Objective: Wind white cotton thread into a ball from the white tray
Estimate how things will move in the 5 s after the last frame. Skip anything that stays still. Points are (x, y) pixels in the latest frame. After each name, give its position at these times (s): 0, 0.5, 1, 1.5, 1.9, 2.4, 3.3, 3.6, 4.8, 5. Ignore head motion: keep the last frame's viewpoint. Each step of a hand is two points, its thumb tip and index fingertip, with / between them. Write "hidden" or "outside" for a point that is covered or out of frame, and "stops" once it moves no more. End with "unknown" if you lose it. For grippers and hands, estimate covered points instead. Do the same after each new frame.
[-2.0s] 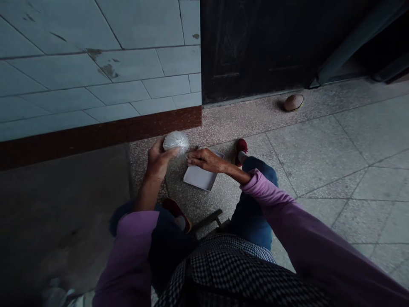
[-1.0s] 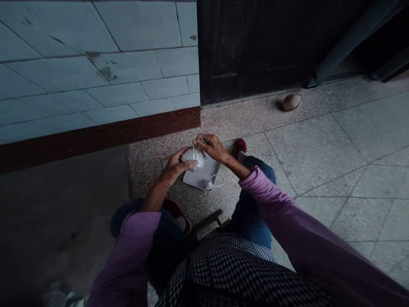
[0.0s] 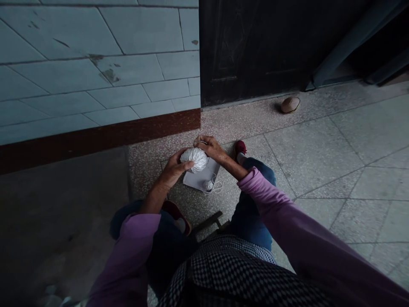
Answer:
large ball of white cotton thread: (194, 159) (192, 158) (188, 154) (174, 146) (194, 163) (173, 148) (184, 158) (179, 151) (188, 161) (188, 161)
left hand: (197, 162)/(195, 153) (194, 158)/(193, 151) (189, 155)/(187, 148) (181, 147)/(171, 143) (195, 163)/(195, 158) (178, 148)/(171, 143) (182, 155)/(183, 151) (174, 148)/(173, 144) (194, 155)/(190, 158) (195, 158)/(191, 160)
right hand: (183, 140)/(197, 147) (183, 141)/(197, 148) (182, 141)/(196, 150) (177, 167)/(190, 170) (184, 139)/(201, 148) (182, 162)/(189, 168) (181, 141)/(196, 151) (180, 149)/(191, 156) (184, 151)/(194, 156) (184, 152)/(195, 156)

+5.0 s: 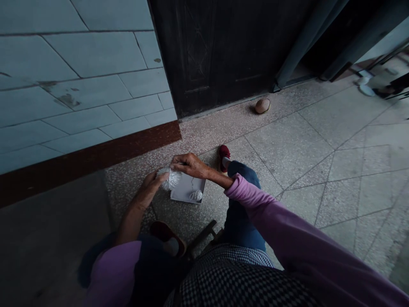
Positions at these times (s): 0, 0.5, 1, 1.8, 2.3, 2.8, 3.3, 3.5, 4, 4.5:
large ball of white cotton thread: (169, 178) (162, 176) (153, 167) (156, 169) (165, 171) (169, 179) (170, 177) (174, 183) (152, 167) (174, 178)
left hand: (174, 173)/(172, 175) (160, 176)/(162, 172) (160, 168)/(151, 162) (151, 170)/(154, 165) (170, 172)/(164, 166) (173, 177)/(171, 173) (179, 183)/(170, 171) (178, 187)/(177, 173) (154, 167)/(146, 164) (174, 175)/(171, 175)
right hand: (163, 170)/(175, 171) (162, 162)/(175, 167) (167, 180)/(172, 187) (157, 165)/(174, 171) (156, 170)/(175, 175) (160, 165)/(180, 168) (166, 156)/(184, 168) (165, 156)/(180, 167) (153, 192)/(172, 193) (165, 153)/(179, 162)

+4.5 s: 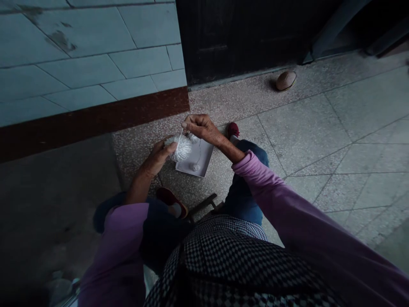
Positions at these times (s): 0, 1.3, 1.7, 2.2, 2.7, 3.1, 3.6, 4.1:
large ball of white cotton thread: (180, 148) (179, 146) (174, 145) (157, 135) (180, 150) (181, 149) (165, 137) (170, 141)
left hand: (180, 145)/(177, 145) (178, 141)/(179, 143) (170, 145)/(175, 141) (160, 133)/(155, 130) (181, 150)/(183, 146) (186, 152)/(183, 144) (165, 139)/(165, 133) (177, 143)/(171, 136)
right hand: (172, 119)/(186, 132) (175, 119)/(186, 132) (168, 127)/(186, 137) (165, 155)/(181, 158) (169, 121)/(186, 134) (168, 129)/(184, 137) (169, 135)/(181, 142) (167, 133)/(181, 144)

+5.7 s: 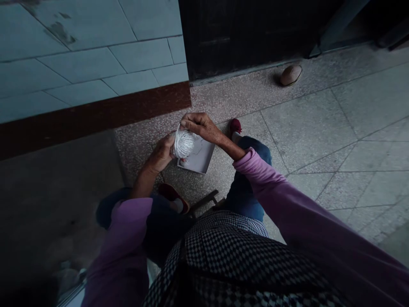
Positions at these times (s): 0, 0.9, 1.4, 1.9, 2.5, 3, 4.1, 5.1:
large ball of white cotton thread: hidden (167, 131) (168, 133) (180, 141) (160, 129) (176, 136) (180, 143) hidden
right hand: (172, 118)/(182, 131) (182, 130)/(179, 134) (172, 139)/(180, 146) (171, 122)/(186, 131) (167, 140)/(178, 144) (170, 116)/(188, 127) (174, 118)/(189, 127) (172, 120)/(188, 130)

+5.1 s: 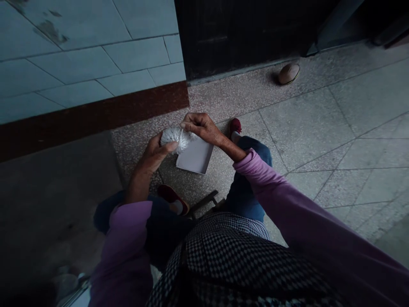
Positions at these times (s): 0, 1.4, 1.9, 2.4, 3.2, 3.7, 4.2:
large ball of white cotton thread: hidden (173, 140) (158, 128) (171, 138) (162, 130) (177, 143) (166, 135)
right hand: (170, 122)/(187, 131) (172, 112)/(187, 126) (168, 146)/(177, 151) (173, 116)/(185, 130) (169, 152)/(177, 157) (165, 118)/(186, 130) (167, 117)/(181, 130)

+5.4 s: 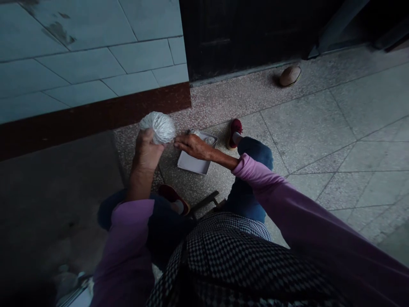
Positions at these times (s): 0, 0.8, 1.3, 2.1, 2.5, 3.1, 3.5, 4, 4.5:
large ball of white cotton thread: (158, 128) (176, 137) (161, 129) (176, 139) (161, 128) (178, 140) (163, 132) (168, 132) (174, 139)
left hand: (152, 127)/(156, 128) (175, 137)/(176, 132) (153, 127)/(158, 128) (172, 139)/(175, 134) (163, 128)/(157, 124) (175, 140)/(174, 135) (157, 130)/(160, 127) (175, 136)/(162, 127) (160, 130)/(177, 134)
right hand: (167, 144)/(180, 148) (170, 117)/(188, 126) (173, 134)/(179, 140) (179, 118)/(186, 129) (168, 150)/(179, 155) (172, 115)/(188, 127) (169, 131)/(181, 140) (169, 135)/(180, 144) (172, 116)/(186, 129)

